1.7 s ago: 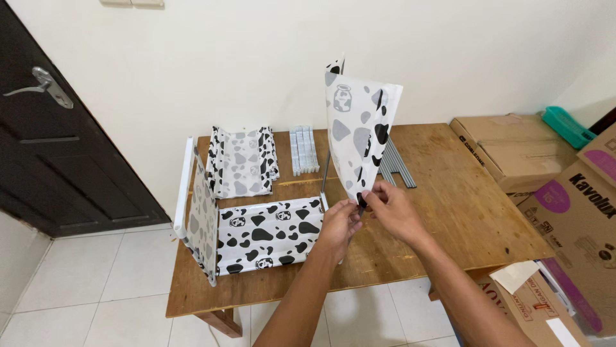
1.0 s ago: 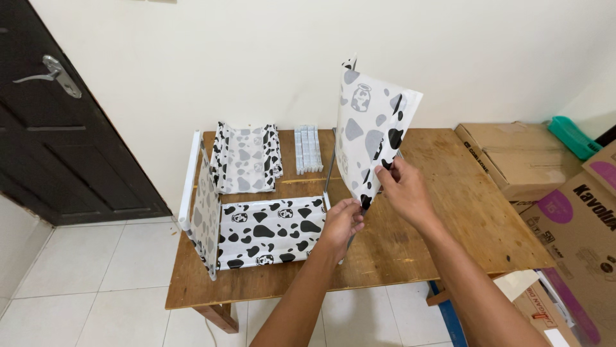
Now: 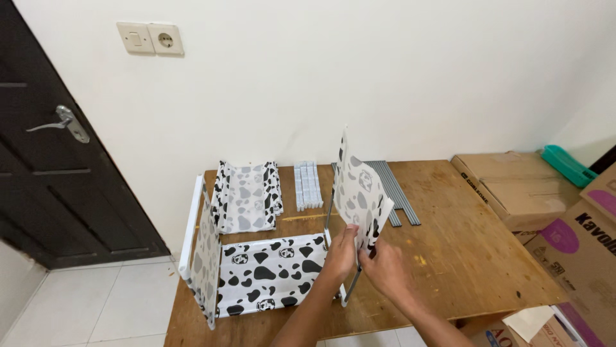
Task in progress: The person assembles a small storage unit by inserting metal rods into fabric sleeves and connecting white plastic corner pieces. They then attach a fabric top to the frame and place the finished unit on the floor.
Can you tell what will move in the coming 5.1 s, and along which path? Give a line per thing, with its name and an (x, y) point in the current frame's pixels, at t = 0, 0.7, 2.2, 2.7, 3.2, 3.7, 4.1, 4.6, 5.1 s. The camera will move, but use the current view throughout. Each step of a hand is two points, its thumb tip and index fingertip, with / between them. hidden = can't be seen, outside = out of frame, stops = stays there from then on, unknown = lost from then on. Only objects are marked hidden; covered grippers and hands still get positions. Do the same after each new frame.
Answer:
cow-print fabric panel: (359, 196) (356, 196) (347, 223) (345, 230) (342, 230) (344, 230) (343, 235) stops
left hand: (350, 223)/(359, 224) (336, 189)/(346, 180) (337, 205)/(343, 204) (338, 211)/(342, 212) (338, 210)/(343, 212) (337, 211)/(343, 212) (336, 216)/(337, 216) (291, 260)/(290, 253) (279, 268)/(276, 255)
right hand: (361, 251)/(367, 246) (363, 261)/(381, 277) (361, 280)/(372, 285) (357, 281)/(367, 281) (358, 285)/(368, 293) (359, 287)/(367, 289) (361, 314)/(375, 323) (309, 250)/(313, 252) (305, 210)/(307, 206)

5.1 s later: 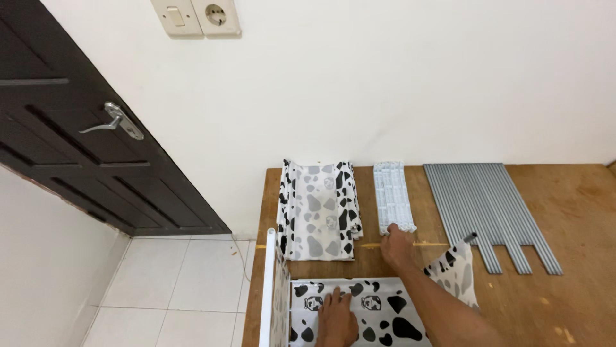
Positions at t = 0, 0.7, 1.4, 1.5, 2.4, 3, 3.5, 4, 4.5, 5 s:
cow-print fabric panel: (454, 281) (454, 281) (454, 281) (454, 281) (454, 281) (457, 318) (464, 319) (469, 322) (471, 323) (473, 342)
white plastic connector bar: (379, 198) (381, 208) (358, 260) (363, 263) (485, 256) (513, 279) (519, 289) (519, 292) (514, 289) (523, 312)
left hand: (351, 315)/(348, 294) (353, 309)/(351, 294) (352, 246)/(362, 244) (362, 246)/(370, 243) (457, 237)/(455, 219) (473, 239)/(471, 227) (475, 236)/(476, 222) (479, 236)/(478, 224) (487, 220)/(486, 235) (478, 258)/(457, 244)
right hand: (387, 236)/(389, 229) (384, 241)/(386, 239) (389, 314)/(382, 309) (392, 320)/(385, 308) (502, 315)/(501, 284) (541, 345)/(541, 309) outside/(547, 323) outside/(546, 329) outside/(537, 319) outside/(538, 331)

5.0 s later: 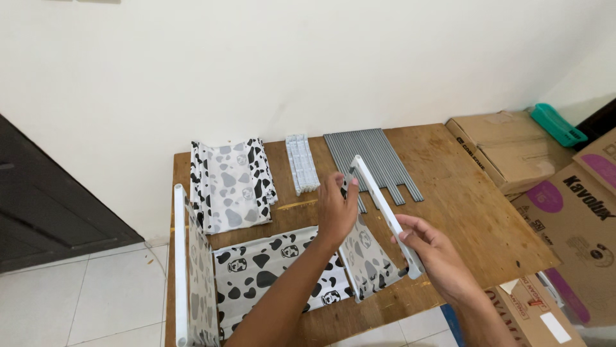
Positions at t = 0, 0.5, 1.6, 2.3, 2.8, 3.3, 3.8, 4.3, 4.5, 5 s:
cow-print fabric panel: (365, 253) (360, 234) (363, 231) (367, 246) (359, 240) stops
white plastic connector bar: (384, 210) (388, 208) (386, 205) (383, 209) (378, 210) (380, 216) stops
left hand: (354, 182)/(342, 177) (412, 281)/(409, 263) (415, 282)/(414, 273) (353, 159)/(343, 160) (353, 145)/(355, 169) (356, 152)/(356, 171) stops
right hand: (403, 233)/(393, 220) (408, 227)/(398, 216) (406, 230)/(398, 216) (409, 247)/(402, 241) (408, 257)/(389, 272) (407, 259)/(393, 281) (408, 262)/(396, 283) (405, 261)/(386, 280) (403, 261)/(387, 280) (400, 261)/(390, 287)

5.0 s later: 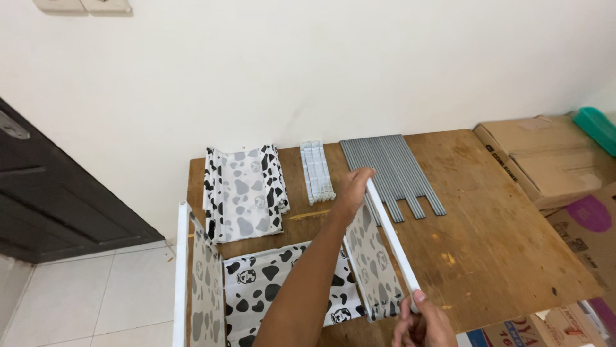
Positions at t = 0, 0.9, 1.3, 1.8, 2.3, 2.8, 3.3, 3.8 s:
white plastic connector bar: (394, 239) (394, 246) (393, 241) (390, 239) (383, 238) (387, 236) (393, 228) (384, 221)
left hand: (373, 169)/(372, 182) (373, 174)/(371, 190) (374, 171)/(374, 185) (370, 164)/(368, 177) (367, 171)/(360, 196) (345, 227)/(341, 230) (272, 229)/(266, 219) (181, 251)/(173, 248)
right hand: (418, 287)/(407, 314) (417, 300)/(408, 319) (416, 286)/(398, 308) (422, 280)/(397, 296) (403, 283)/(395, 303) (410, 289)/(409, 296) (399, 253)/(400, 246) (384, 230)/(385, 223)

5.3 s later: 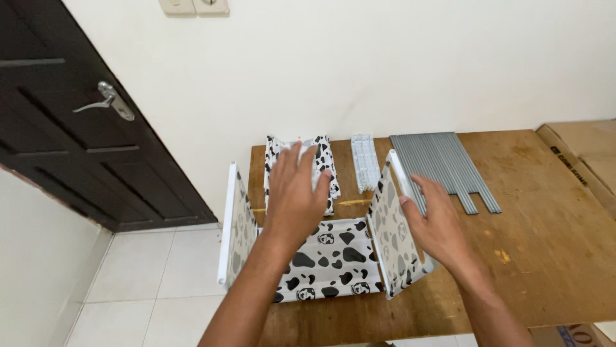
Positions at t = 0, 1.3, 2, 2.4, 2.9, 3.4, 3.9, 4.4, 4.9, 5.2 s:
pair of gray metal rods: (401, 176) (401, 176) (401, 176) (399, 182) (396, 181) (389, 185) (395, 195) (431, 210) (434, 218) (427, 222)
left hand: (327, 174)/(310, 150) (466, 189)/(448, 188) (418, 212)/(412, 215) (414, 217)/(402, 212) (407, 219)/(395, 212) (396, 226)/(388, 222) (413, 229)/(409, 234) (457, 248)/(456, 250) (451, 233)/(456, 237) (430, 228)/(441, 237)
right hand: (404, 200)/(414, 178) (475, 194)/(471, 185) (464, 218)/(459, 221) (464, 223)/(457, 223) (465, 225)/(458, 223) (464, 229)/(457, 227) (450, 227)/(446, 230) (437, 207)/(427, 210) (438, 216)/(431, 222) (431, 222)/(429, 229)

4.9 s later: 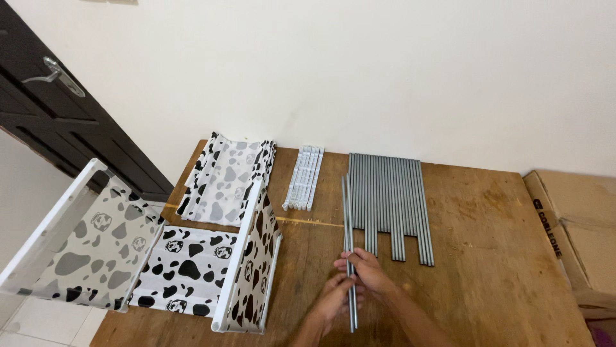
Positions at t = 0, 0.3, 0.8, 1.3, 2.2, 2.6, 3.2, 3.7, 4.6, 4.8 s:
pair of gray metal rods: (349, 253) (343, 255) (347, 236) (348, 237) (339, 237) (337, 241) (343, 251) (347, 273) (322, 275) (281, 242)
pair of gray metal rods: (350, 200) (350, 200) (350, 200) (350, 200) (349, 203) (350, 206) (343, 245) (335, 267) (214, 277) (214, 277)
left hand: (351, 275)/(358, 281) (337, 264)/(347, 277) (332, 275)/(337, 292) (334, 275)/(337, 296) (328, 278)/(330, 302) (327, 282)/(329, 306) (328, 292)/(332, 314) (319, 312)/(322, 333) (294, 328)/(295, 346) (260, 297)/(274, 314)
right hand: (348, 253)/(340, 257) (339, 257)/(336, 265) (338, 247)/(333, 254) (340, 251)/(336, 257) (349, 257)/(351, 240) (342, 269)/(346, 245) (332, 342)/(339, 308) outside/(340, 324) (327, 239)/(316, 241) (258, 205)/(252, 209)

